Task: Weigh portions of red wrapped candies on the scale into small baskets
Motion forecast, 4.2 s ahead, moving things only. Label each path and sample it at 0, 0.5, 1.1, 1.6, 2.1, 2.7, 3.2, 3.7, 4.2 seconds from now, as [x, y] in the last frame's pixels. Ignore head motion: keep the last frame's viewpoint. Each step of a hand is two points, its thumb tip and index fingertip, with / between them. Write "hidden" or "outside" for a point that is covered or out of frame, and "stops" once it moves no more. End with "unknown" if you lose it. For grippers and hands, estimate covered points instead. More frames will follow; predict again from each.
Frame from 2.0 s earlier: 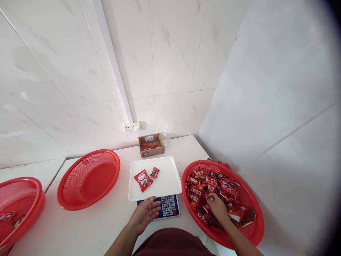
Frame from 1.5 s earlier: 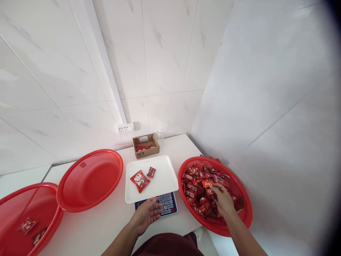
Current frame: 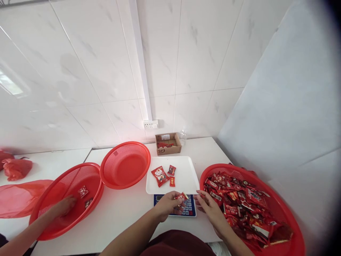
small red candy with white print: [182, 197] [167, 184] stops
long dark red candy with white lettering: hidden hidden hidden [219, 197] [180, 181] stops
left hand: [185, 198]/[183, 199] [167, 188]/[166, 179] [178, 185]/[177, 171] [168, 201]/[167, 187] [159, 203]/[157, 190] [169, 201]/[167, 187] unknown
right hand: [197, 195]/[196, 193] [222, 202]/[221, 201] [216, 202]/[214, 200] [218, 198]/[217, 192] [191, 182]/[192, 173] [219, 212]/[220, 202] [218, 211]/[224, 200] [222, 200]/[224, 199] [223, 197]/[236, 195]

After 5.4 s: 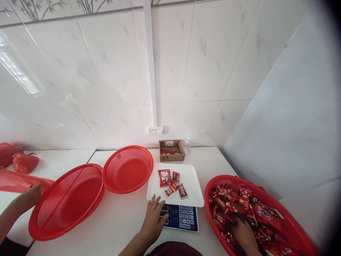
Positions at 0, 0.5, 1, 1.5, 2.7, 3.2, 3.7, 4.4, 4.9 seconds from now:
dark red candy with white emblem: hidden [241, 223] [238, 213] [203, 220] [174, 191] [174, 191] [173, 190] [182, 221] [220, 214]
left hand: [165, 214]/[165, 202] [166, 218]/[169, 206] [191, 219]/[191, 207] [207, 215]/[201, 220] [178, 254]/[178, 243] [153, 248]/[157, 240] [170, 197]/[171, 191] [177, 221]/[180, 224] [170, 213]/[172, 201]
right hand: [232, 223]/[229, 218] [239, 220]/[240, 220] [242, 213]/[245, 214] [213, 218]/[213, 224] [224, 232]/[218, 223] [207, 226]/[210, 212] [209, 226]/[211, 212] [179, 222]/[175, 209] [216, 213]/[221, 204]

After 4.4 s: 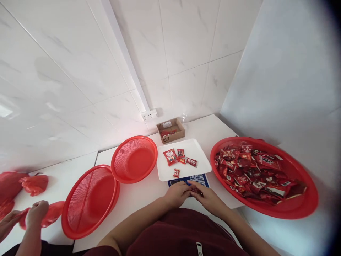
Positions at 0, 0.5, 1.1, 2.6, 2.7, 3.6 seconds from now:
long dark red candy with white lettering: [192, 162] [192, 162] [192, 162] [192, 162] [192, 162] [175, 151]
dark red candy with white emblem: [195, 190] [227, 174] hidden hidden hidden hidden
left hand: [191, 191]/[194, 193] [183, 187]/[182, 177] [189, 170]/[186, 156] [143, 172]/[139, 166] [137, 173]/[134, 168] [181, 168]/[179, 157]
right hand: [192, 192]/[187, 182] [223, 175]/[226, 166] [216, 182]/[219, 173] stops

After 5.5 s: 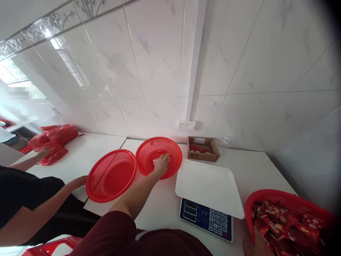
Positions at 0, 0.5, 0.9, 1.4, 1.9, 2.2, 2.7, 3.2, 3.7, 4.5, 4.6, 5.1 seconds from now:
red candy with white label: hidden hidden hidden hidden hidden hidden hidden [231, 219] [196, 190] [196, 179] stops
small orange-red candy: hidden hidden hidden hidden hidden hidden hidden hidden [212, 211] [195, 192] [195, 190] [195, 188]
red candy with gold picture: hidden hidden hidden hidden hidden hidden hidden [244, 233] [216, 210] [209, 210] [212, 212] [206, 190]
left hand: [171, 163]/[171, 156] [160, 175]/[161, 170] [181, 188]/[182, 182] [195, 206]/[198, 204] [198, 208]/[200, 205] [198, 209]/[201, 207] [199, 212]/[202, 211] [216, 222]/[217, 208] [199, 184]/[194, 181] [202, 190]/[199, 190] [200, 188]/[193, 181] [195, 195]/[188, 187]

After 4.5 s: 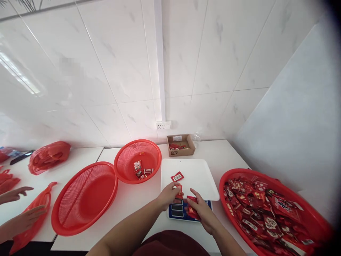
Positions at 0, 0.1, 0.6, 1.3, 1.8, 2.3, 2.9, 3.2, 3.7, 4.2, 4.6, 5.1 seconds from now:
red candy with gold picture: [192, 203] [195, 203] [188, 185] [188, 185] [188, 185] [188, 185] [188, 185] [200, 185] [219, 186] stops
red wrapped candy: hidden hidden hidden hidden hidden hidden hidden hidden hidden [250, 209] [228, 207] [198, 195]
red candy with white markings: hidden hidden hidden hidden hidden hidden hidden hidden hidden [266, 213] [249, 211] [246, 213]
left hand: [183, 185]/[181, 186] [181, 184]/[175, 179] [178, 192]/[171, 186] unknown
right hand: [186, 196]/[189, 187] [191, 191]/[196, 184] [194, 186]/[198, 181] [245, 212]/[250, 206] [247, 217]/[246, 209] [257, 211]/[256, 215] [257, 207]/[253, 206] [234, 215]/[229, 199] [248, 208]/[246, 201] [260, 209]/[258, 207] [248, 210]/[243, 210] [245, 209]/[238, 209]

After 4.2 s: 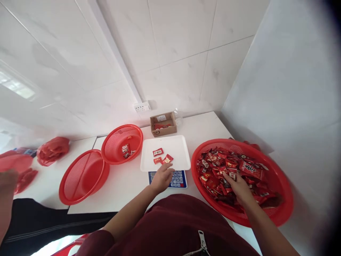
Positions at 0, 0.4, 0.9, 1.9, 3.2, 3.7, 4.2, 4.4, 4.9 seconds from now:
red plastic basket: [123, 144] [123, 144] [123, 144] [123, 144] [123, 144] [122, 151] [121, 159] [111, 184] [71, 188]
red plastic basket: [84, 176] [84, 176] [84, 176] [84, 176] [84, 176] [84, 176] [69, 173] [79, 155] [108, 150]
large square red packet with white cartoon: [126, 149] [126, 149] [126, 149] [126, 149] [126, 149] [125, 153] [124, 158] [120, 176] hidden
long dark red candy with white lettering: [132, 153] [132, 153] [132, 153] [132, 153] [132, 153] [129, 162] [125, 171] [110, 189] hidden
red wrapped candy: [222, 173] [196, 174] [173, 167] [163, 147] stops
red candy with white markings: [232, 174] [209, 175] [207, 176] [162, 158] stops
left hand: [171, 173]/[175, 170] [195, 180]/[196, 172] [173, 158]/[173, 157] [163, 158]/[161, 156] [129, 161]/[125, 154] unknown
right hand: [222, 172]/[223, 171] [200, 175]/[201, 175] [200, 174]/[198, 174] [191, 186]/[188, 183] [199, 179]/[206, 172] [194, 178]/[200, 176] [194, 178]/[199, 179] stops

